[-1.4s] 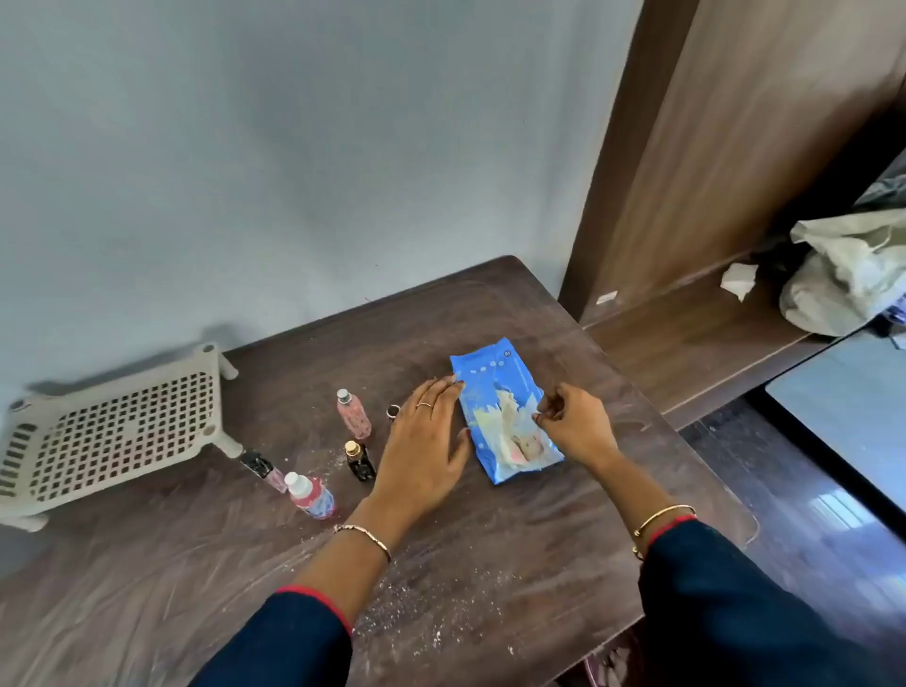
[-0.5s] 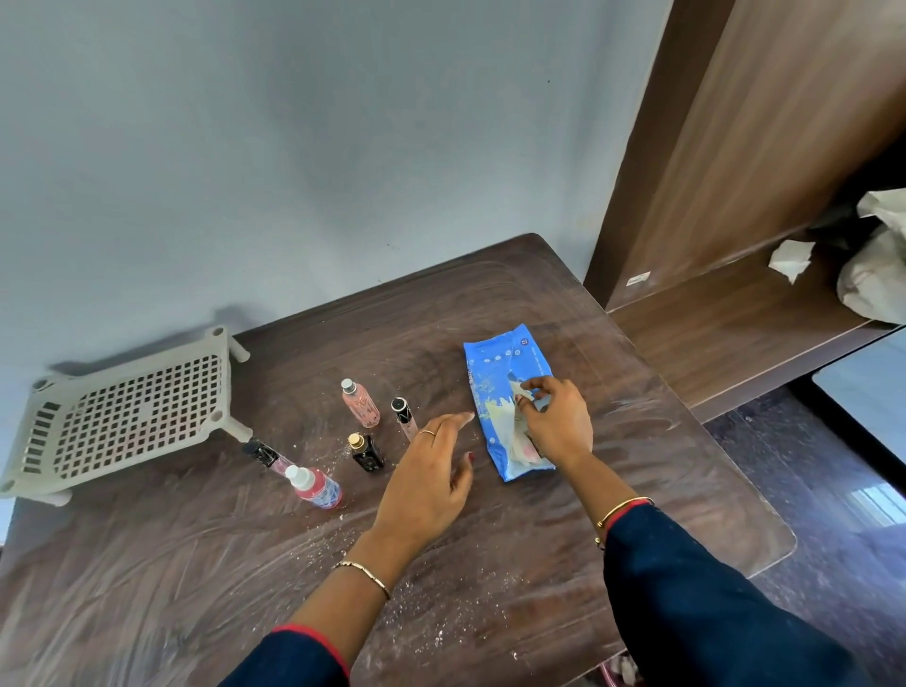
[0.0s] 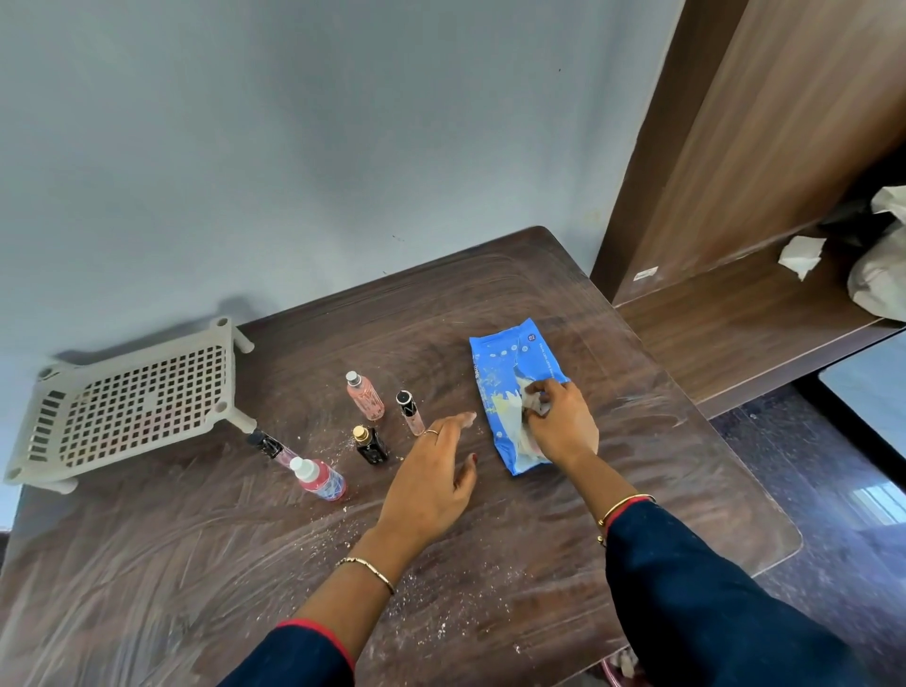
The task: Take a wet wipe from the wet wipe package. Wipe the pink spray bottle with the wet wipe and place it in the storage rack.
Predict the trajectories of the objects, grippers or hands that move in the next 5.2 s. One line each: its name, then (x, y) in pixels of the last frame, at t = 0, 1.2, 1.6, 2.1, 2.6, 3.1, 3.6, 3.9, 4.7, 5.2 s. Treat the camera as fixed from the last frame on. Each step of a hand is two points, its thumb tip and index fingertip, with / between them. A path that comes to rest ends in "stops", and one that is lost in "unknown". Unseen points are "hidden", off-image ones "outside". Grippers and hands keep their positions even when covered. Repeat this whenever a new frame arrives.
white wet wipe: (529, 392) (524, 394) (532, 390) (545, 386) (548, 387) (536, 368) (461, 386) (400, 418) (298, 478) (300, 480)
left hand: (474, 454)/(475, 411) (514, 444)/(515, 407) (515, 442)/(510, 403) (527, 428)/(521, 389) (549, 415)/(531, 361) (518, 387)/(519, 382) (323, 380)/(323, 369) (285, 440)/(287, 431) (285, 466)/(290, 456) (292, 461)/(292, 459)
right hand: (528, 407)/(531, 388) (538, 399)/(530, 397) (547, 392)/(545, 390) (569, 393)/(571, 383) (565, 381)/(560, 364) (588, 343)/(532, 356) (463, 380)/(462, 368) (398, 417)/(401, 402) (324, 479)/(303, 471) (328, 479)/(311, 478)

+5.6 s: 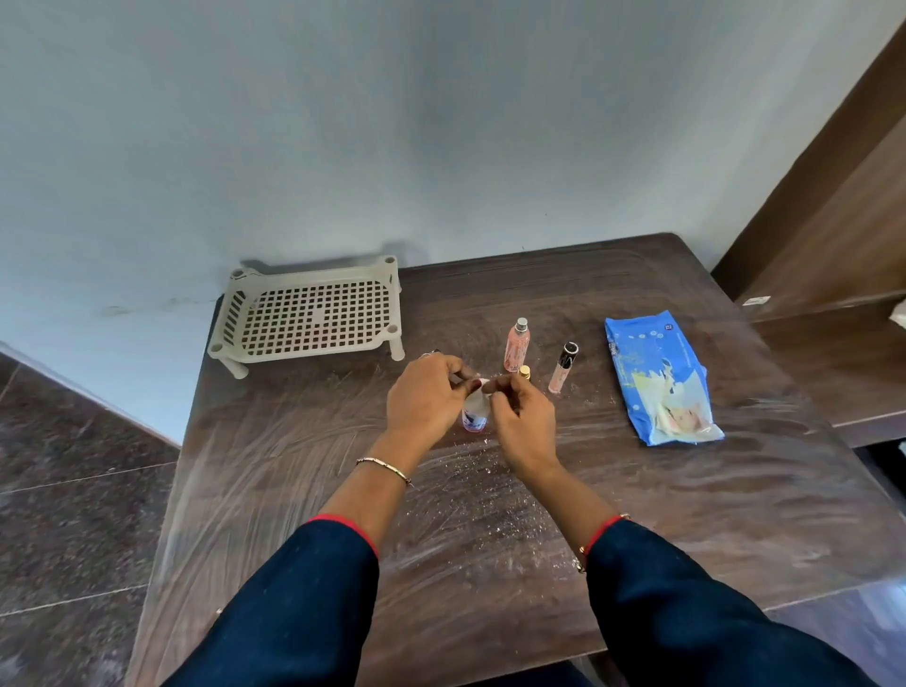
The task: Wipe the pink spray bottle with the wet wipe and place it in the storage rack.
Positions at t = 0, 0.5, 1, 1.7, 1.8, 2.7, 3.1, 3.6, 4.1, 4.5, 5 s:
white wet wipe: (478, 398) (477, 395) (482, 399) (504, 376) (492, 383) (485, 394) (489, 412) (492, 424) (491, 404) (485, 392) (483, 430)
left hand: (476, 378)/(476, 378) (479, 378)/(475, 383) (485, 388)/(480, 381) (490, 383)/(477, 377) (494, 398)/(481, 382) (473, 397)/(488, 386) (478, 403)/(487, 393) (481, 405)/(486, 391) (481, 408)/(484, 389) (488, 412)/(484, 395) (488, 407)/(487, 396)
right hand: (496, 394)/(485, 394) (478, 403)/(485, 381) (490, 406)/(496, 404) (516, 383)/(516, 368) (504, 388)/(499, 374) (493, 400)/(482, 395) (499, 421)/(493, 411) (497, 436)/(492, 430) (495, 421)/(493, 413) (498, 414)/(500, 409) (489, 429)/(477, 428)

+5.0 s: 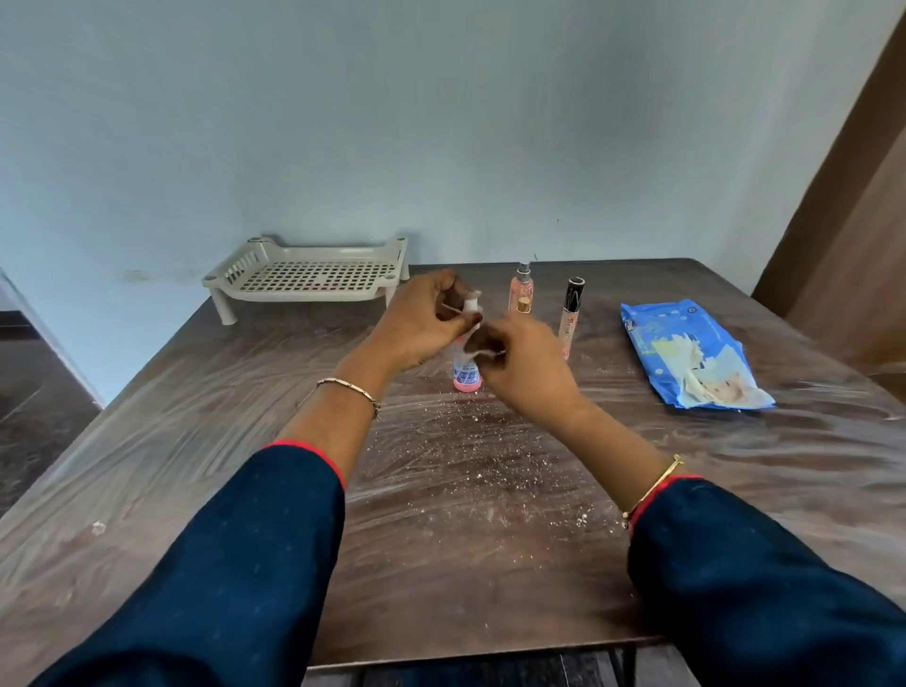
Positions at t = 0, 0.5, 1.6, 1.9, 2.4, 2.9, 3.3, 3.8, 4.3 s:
white wet wipe: (473, 354) (477, 327) (474, 362) (461, 433) (473, 382) (464, 436) (471, 428) (479, 418) hidden
pink spray bottle: (466, 363) (470, 362) (467, 392) (466, 387) (474, 402) (476, 386) (482, 405) (493, 380) (499, 410)
left hand: (480, 319)/(479, 300) (481, 320)/(480, 302) (467, 350)/(461, 323) (465, 352)/(457, 327) (490, 347)/(479, 325) (491, 347)/(474, 326) (491, 350)/(482, 333) (516, 337)/(490, 323) (524, 345)/(507, 323)
right hand: (481, 355)/(466, 350) (492, 335)/(489, 330) (481, 364)/(465, 348) (490, 437)/(469, 422) (486, 387)/(469, 372) (490, 436)/(461, 420) (494, 391)/(484, 378) (508, 441)/(489, 433) (536, 421)/(510, 404)

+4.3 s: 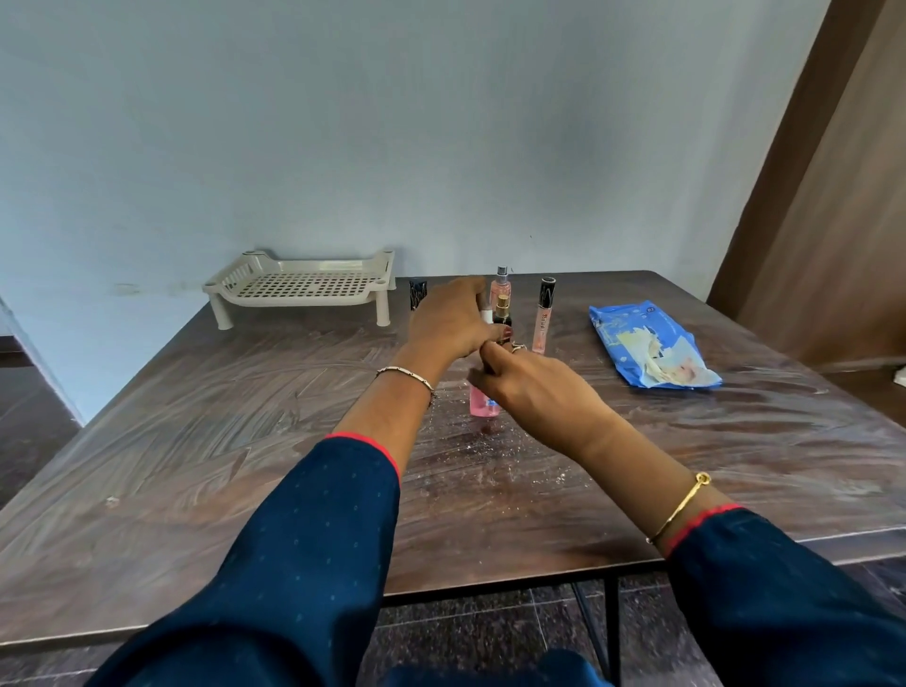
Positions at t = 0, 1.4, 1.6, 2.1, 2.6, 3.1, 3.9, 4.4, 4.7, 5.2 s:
white wet wipe: hidden (471, 378) (457, 356) (447, 401) (422, 418) (441, 406) (439, 352) (461, 351) (463, 361) (460, 384)
pink spray bottle: (483, 388) (454, 378) (450, 382) (441, 380) (415, 381) (427, 381) (438, 349) (458, 359) stops
left hand: (503, 333)/(488, 313) (458, 339)/(452, 316) (458, 346)/(460, 318) (453, 348)/(452, 322) (417, 350)/(424, 320) (431, 348)/(423, 318) (441, 330)/(434, 305) (451, 332)/(443, 312) (452, 340)/(444, 320) (430, 324)/(425, 312)
right hand: (516, 397)/(492, 383) (478, 386)/(481, 379) (465, 367)/(466, 348) (455, 405)/(455, 396) (427, 418)/(430, 413) (442, 417)/(456, 410) (449, 373)/(448, 337) (450, 373)/(462, 350) (448, 353)/(465, 332) (450, 372)/(471, 346)

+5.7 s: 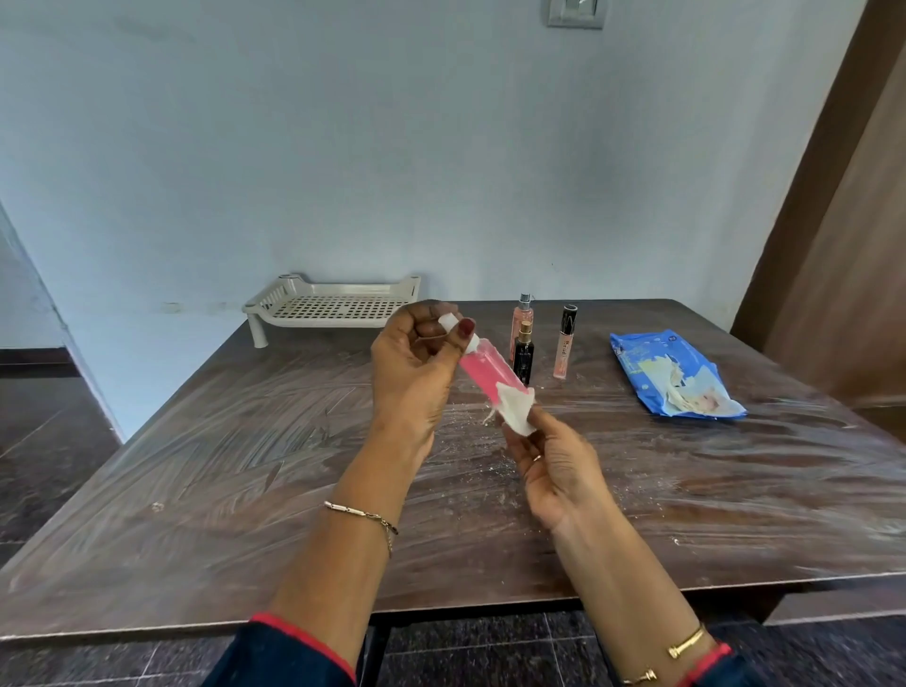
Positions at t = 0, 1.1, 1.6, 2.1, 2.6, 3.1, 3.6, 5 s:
white wet wipe: (514, 408) (530, 359) (507, 362) (526, 366) (511, 363) (517, 378) (502, 372) (510, 368)
pink spray bottle: (486, 368) (482, 392) (486, 399) (492, 400) (490, 395) (487, 392) (475, 393) (481, 417)
left hand: (474, 329)/(456, 308) (509, 419)/(477, 391) (498, 423)/(479, 381) (510, 418)/(491, 391) (502, 407)/(484, 378) (487, 401)/(499, 400) (494, 415)/(472, 383) (474, 426)/(490, 417)
right hand: (521, 403)/(513, 407) (515, 361)/(518, 348) (529, 398)/(517, 366) (531, 395)/(533, 352) (517, 350)/(519, 368) (524, 392)/(515, 369) (510, 372)/(508, 367) (508, 350)/(510, 334)

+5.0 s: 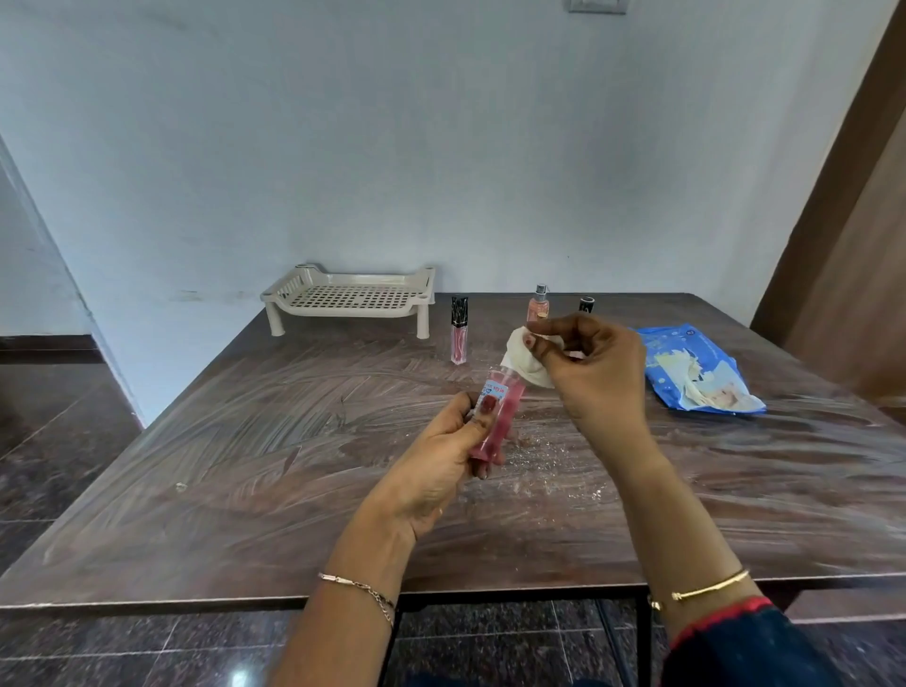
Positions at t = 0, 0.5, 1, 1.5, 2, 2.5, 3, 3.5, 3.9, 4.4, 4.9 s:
white wet wipe: (528, 358) (480, 397) (508, 367) (487, 393) (468, 403) (481, 378) (454, 417) (488, 381) (460, 424) (488, 419) (469, 390)
pink spray bottle: (498, 407) (471, 370) (485, 381) (486, 373) (458, 379) (449, 376) (443, 377) (463, 390) (448, 386) (457, 378) (421, 374)
left hand: (491, 415)/(507, 407) (464, 384)/(495, 384) (471, 381)/(509, 374) (472, 381)/(509, 382) (450, 379)/(486, 374) (437, 372)/(464, 366) (427, 381)/(466, 373) (451, 376)/(488, 367) (425, 368)/(475, 365) (454, 363)/(489, 366) (408, 356)/(433, 352)
right hand: (526, 341)/(528, 324) (484, 423)/(476, 407) (509, 377)/(495, 350) (506, 422)/(484, 396) (476, 418)/(458, 400) (509, 388)/(488, 370) (472, 429)/(451, 413) (494, 395)/(470, 370) (485, 440)/(462, 422) (484, 423)/(475, 402) (464, 393)/(465, 373)

